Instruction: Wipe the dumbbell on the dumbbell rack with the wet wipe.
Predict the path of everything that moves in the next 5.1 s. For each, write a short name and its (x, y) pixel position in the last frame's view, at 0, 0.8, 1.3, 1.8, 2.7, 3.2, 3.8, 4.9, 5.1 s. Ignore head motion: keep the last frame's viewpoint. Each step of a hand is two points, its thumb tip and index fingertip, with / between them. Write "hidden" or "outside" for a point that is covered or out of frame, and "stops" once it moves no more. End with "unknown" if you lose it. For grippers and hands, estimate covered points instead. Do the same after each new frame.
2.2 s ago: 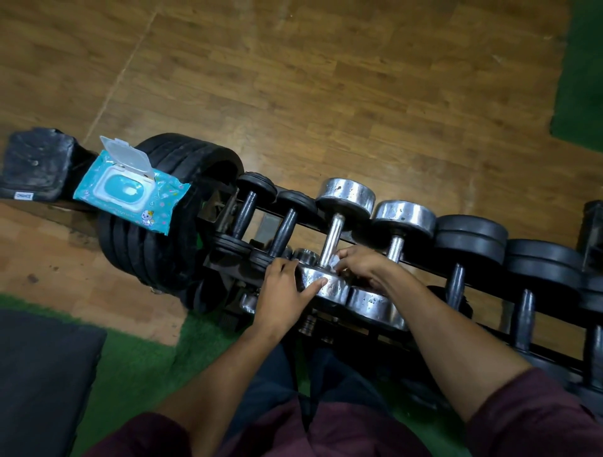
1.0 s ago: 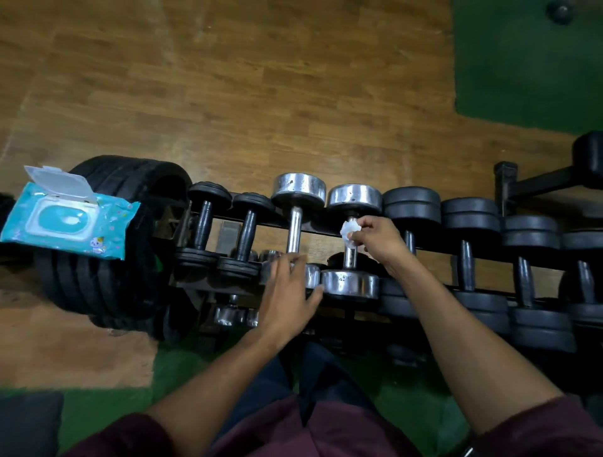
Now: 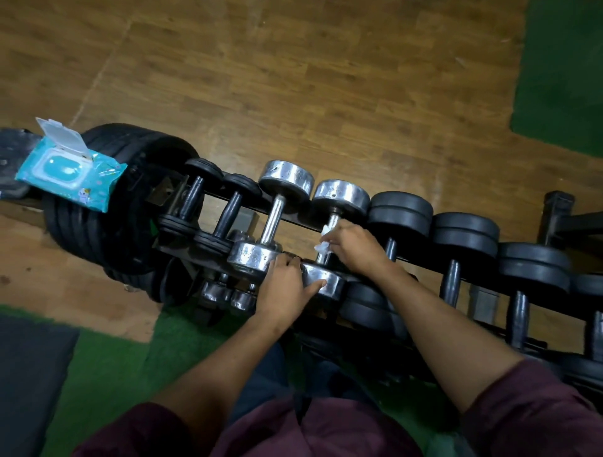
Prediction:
crumpled white wet wipe: (324, 240) (338, 237) (326, 222) (340, 221) (329, 254) (312, 245) (309, 259) (372, 258) (390, 271)
left hand: (324, 277)/(298, 268) (323, 277)/(296, 265) (317, 281)/(298, 256) (316, 281)/(298, 255) (317, 282)/(298, 257) (315, 283)/(297, 258) (317, 282)/(298, 259) (361, 310)/(348, 277) (374, 326)/(359, 288)
right hand: (331, 245)/(323, 242) (337, 245)/(338, 237) (338, 231)/(330, 218) (339, 226)/(336, 224) (331, 253)/(331, 252) (325, 239)/(320, 235) (316, 254)/(312, 256) (379, 261)/(379, 265) (395, 278)/(394, 273)

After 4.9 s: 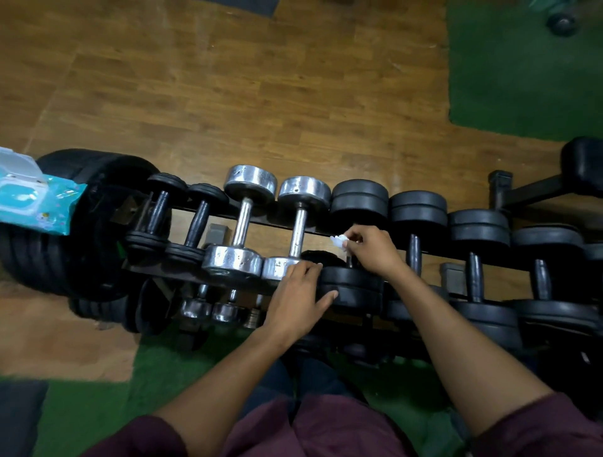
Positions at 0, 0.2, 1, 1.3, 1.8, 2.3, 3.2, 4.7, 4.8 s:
crumpled white wet wipe: (339, 241) (357, 251) (348, 262) (350, 262) (351, 238) (364, 240) (365, 260) (351, 263) (357, 264)
left hand: (335, 289)/(320, 262) (349, 301)/(332, 271) (366, 291)/(326, 269) (372, 289)/(325, 270) stops
right hand: (345, 243)/(346, 247) (362, 257)/(361, 253) (357, 261)/(356, 259) (360, 260)/(357, 259) (366, 245)/(353, 238) (368, 248)/(364, 247) (368, 270)/(373, 267) (357, 266)/(350, 263) (363, 266)/(357, 263)

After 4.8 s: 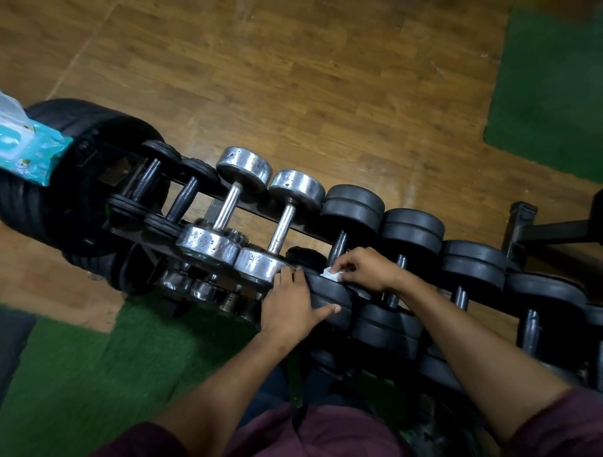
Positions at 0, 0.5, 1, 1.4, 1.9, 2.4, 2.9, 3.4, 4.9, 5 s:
crumpled white wet wipe: (333, 274) (342, 271) (353, 244) (381, 259) (391, 302) (397, 303) (398, 298) (406, 296) (381, 296) (389, 298)
left hand: (340, 305)/(301, 271) (340, 306)/(303, 274) (340, 304)/(300, 266) (370, 321)/(349, 280) (387, 346)/(376, 298) (387, 345)/(374, 296) (409, 339)/(373, 292) stops
right hand: (339, 278)/(333, 273) (349, 277)/(343, 271) (358, 254)/(357, 245) (386, 263)/(384, 259) (400, 303)/(393, 303) (408, 305)/(402, 305) (399, 294)/(407, 298) (413, 292)/(409, 292) (395, 301)/(383, 299) (401, 302)/(390, 300)

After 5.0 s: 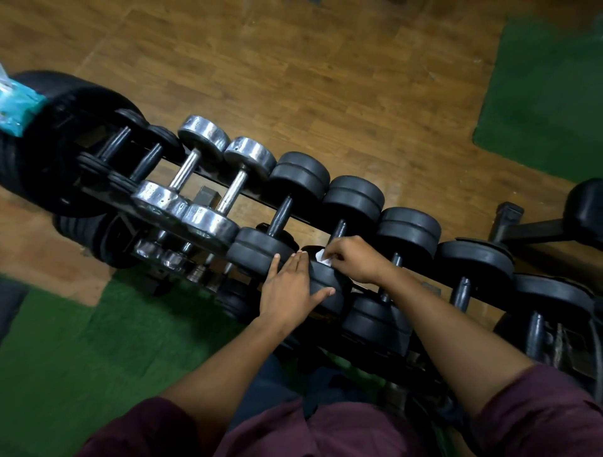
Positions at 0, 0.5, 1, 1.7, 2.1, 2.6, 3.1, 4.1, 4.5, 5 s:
crumpled white wet wipe: (322, 256) (349, 239) (337, 265) (375, 264) (382, 289) (382, 290) (389, 287) (391, 271) (391, 260) (403, 257)
left hand: (333, 286)/(302, 246) (333, 286)/(302, 247) (329, 295)/(302, 255) (341, 316)/(327, 270) (377, 334)/(366, 287) (391, 331)/(369, 285) (396, 328)/(369, 287) (395, 328)/(368, 286) (387, 329)/(367, 286) (382, 328)/(368, 285)
right hand: (333, 260)/(324, 259) (350, 247)/(348, 239) (338, 272)/(338, 269) (379, 265)/(381, 267) (388, 292)/(385, 286) (386, 289)/(386, 288) (397, 286)/(391, 284) (403, 270)/(396, 264) (396, 272)/(391, 267) (407, 266)/(404, 260)

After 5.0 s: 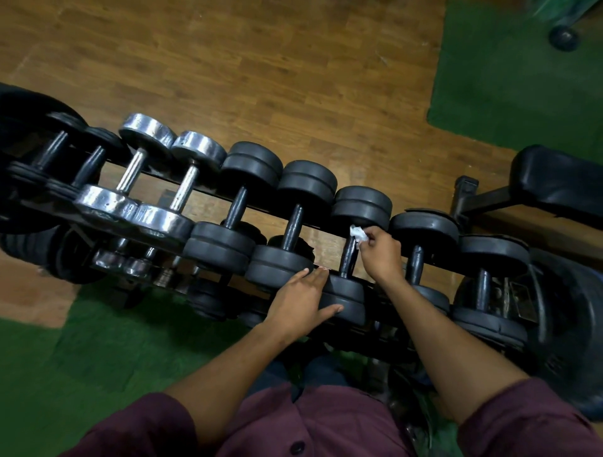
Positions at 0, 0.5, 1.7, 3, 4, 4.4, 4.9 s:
crumpled white wet wipe: (358, 234) (359, 255) (336, 263) (355, 272) (365, 238) (340, 241) (344, 259)
right hand: (362, 241)/(359, 236) (365, 262)/(362, 258) (345, 252)/(338, 254) (360, 266)/(357, 265) (364, 241)/(364, 237) (354, 243)/(346, 240) (350, 253)/(344, 259)

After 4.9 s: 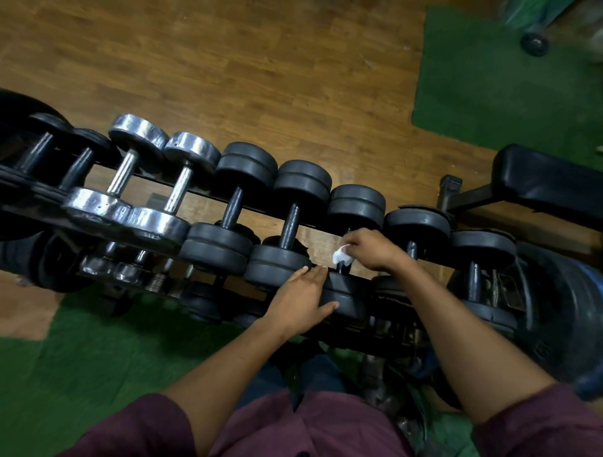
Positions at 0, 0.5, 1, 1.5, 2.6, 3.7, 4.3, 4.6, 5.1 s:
crumpled white wet wipe: (342, 255) (411, 242) (412, 263) (411, 265) (406, 241) (420, 264) (418, 272) (419, 256) (418, 274)
left hand: (339, 298)/(325, 260) (393, 302)/(386, 266) (432, 297)/(399, 264) (432, 298)/(398, 264) (432, 297)/(398, 267) (431, 298)/(400, 270) (431, 297)/(400, 268) stops
right hand: (347, 249)/(341, 255) (416, 240)/(413, 237) (420, 263)/(406, 258) (412, 262)/(401, 260) (428, 262)/(407, 243) (418, 274)/(420, 269) (418, 282)/(424, 274) (421, 267)/(416, 253) (421, 277)/(423, 278)

